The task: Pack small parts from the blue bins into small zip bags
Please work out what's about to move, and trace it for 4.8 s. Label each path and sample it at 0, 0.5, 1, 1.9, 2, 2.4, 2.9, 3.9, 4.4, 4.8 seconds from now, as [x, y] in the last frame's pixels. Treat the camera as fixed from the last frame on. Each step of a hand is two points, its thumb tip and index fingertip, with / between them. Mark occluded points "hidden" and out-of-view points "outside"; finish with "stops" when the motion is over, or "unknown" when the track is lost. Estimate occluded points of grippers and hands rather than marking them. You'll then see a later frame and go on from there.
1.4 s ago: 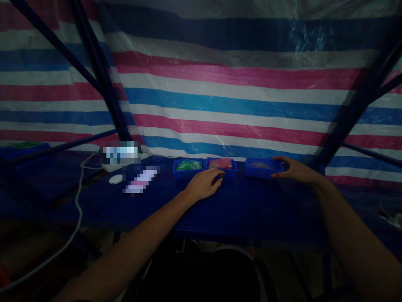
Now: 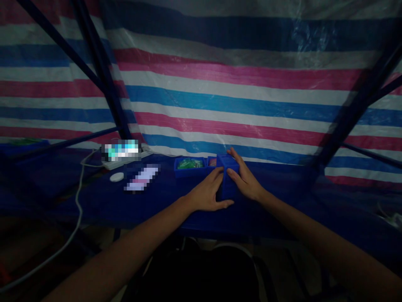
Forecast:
blue plastic bin: [228, 170] [221, 169] [221, 170] [266, 171] [269, 171] stops
blue plastic bin: [214, 165] [214, 165] [214, 165] [214, 165] [214, 165] [214, 165] [232, 173] [241, 174] [244, 171] [247, 168]
stack of pink zip bags: [213, 162] [213, 162] [213, 162] [213, 162] [213, 162] [213, 162] [233, 168] [238, 169] [240, 166] [234, 171]
bunch of clear zip bags: hidden hidden [223, 195] [213, 190] [213, 189] [213, 188] [210, 188] [211, 191] [209, 196] [209, 196]
left hand: [231, 204]/[232, 171] [231, 195]/[229, 170] [231, 201]/[233, 189] [221, 196]/[221, 188] [219, 194]/[219, 186] [218, 193]/[217, 187] [217, 191]/[216, 188] [217, 180]/[219, 171] [245, 183]/[252, 163] [247, 187]/[248, 171]
right hand: [230, 172]/[233, 149] [220, 177]/[218, 152] [219, 180]/[217, 156] unknown

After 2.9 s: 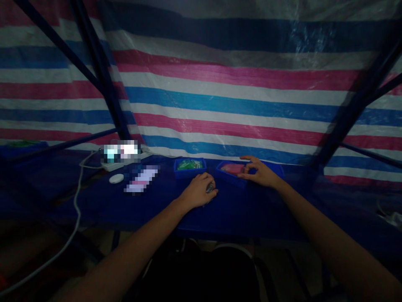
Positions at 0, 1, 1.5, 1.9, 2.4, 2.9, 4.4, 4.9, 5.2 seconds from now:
blue plastic bin: [232, 174] [241, 175] [244, 172] [247, 169] [247, 169] [247, 169] [258, 167] [258, 154] [238, 164]
stack of pink zip bags: [233, 169] [239, 169] [239, 169] [235, 173] [235, 177] [234, 177] [230, 181] [230, 183] [231, 184]
left hand: [218, 192]/[216, 189] [218, 180]/[219, 171] [246, 183]/[252, 164] [247, 187]/[248, 172] [250, 190]/[249, 174] [247, 190]/[245, 173] [224, 183]/[225, 176] [223, 187]/[225, 180] [230, 191]/[227, 183]
right hand: [240, 177]/[245, 175] [250, 179]/[254, 165] unknown

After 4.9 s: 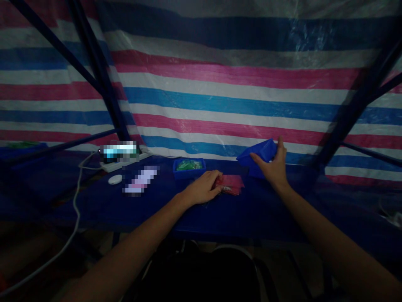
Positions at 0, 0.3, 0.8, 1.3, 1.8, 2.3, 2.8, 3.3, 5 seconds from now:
blue plastic bin: [258, 154] [237, 165] [227, 165] stops
left hand: [223, 187]/[225, 181] [229, 192]/[226, 184] [226, 185]/[227, 178] [212, 170]/[213, 164] [212, 168]/[214, 166] [213, 169]/[214, 168] [213, 170]/[214, 169] [199, 163]/[189, 162] unknown
right hand: [253, 156]/[282, 137] [236, 166]/[252, 145] [237, 170]/[236, 159] [246, 164]/[244, 159] [242, 172]/[239, 163] [241, 170]/[236, 165] stops

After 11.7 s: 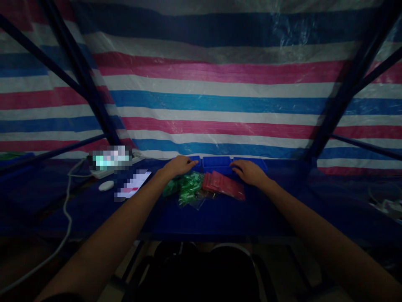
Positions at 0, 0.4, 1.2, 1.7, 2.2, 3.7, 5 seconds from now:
left hand: [199, 163]/[193, 167] [203, 165]/[198, 171] [200, 161]/[200, 160] [212, 187]/[212, 177] [211, 188]/[213, 177] [217, 163]/[223, 160] [211, 164]/[212, 166]
right hand: [234, 169]/[231, 166] [234, 169]/[230, 166] [235, 170]/[232, 166] [228, 173]/[225, 168] [223, 190]/[220, 179] [218, 157]/[216, 163] [220, 160]/[220, 157]

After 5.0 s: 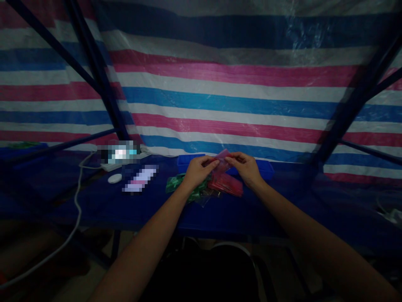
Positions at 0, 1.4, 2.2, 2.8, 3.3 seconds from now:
left hand: [219, 162]/[219, 164] [217, 159]/[217, 158] [215, 157]/[214, 151] [222, 165]/[224, 164] [219, 162]/[223, 163]
right hand: [228, 159]/[228, 156] [226, 160]/[227, 154] [234, 153]/[236, 149] [224, 160]/[222, 155] [223, 162]/[226, 150]

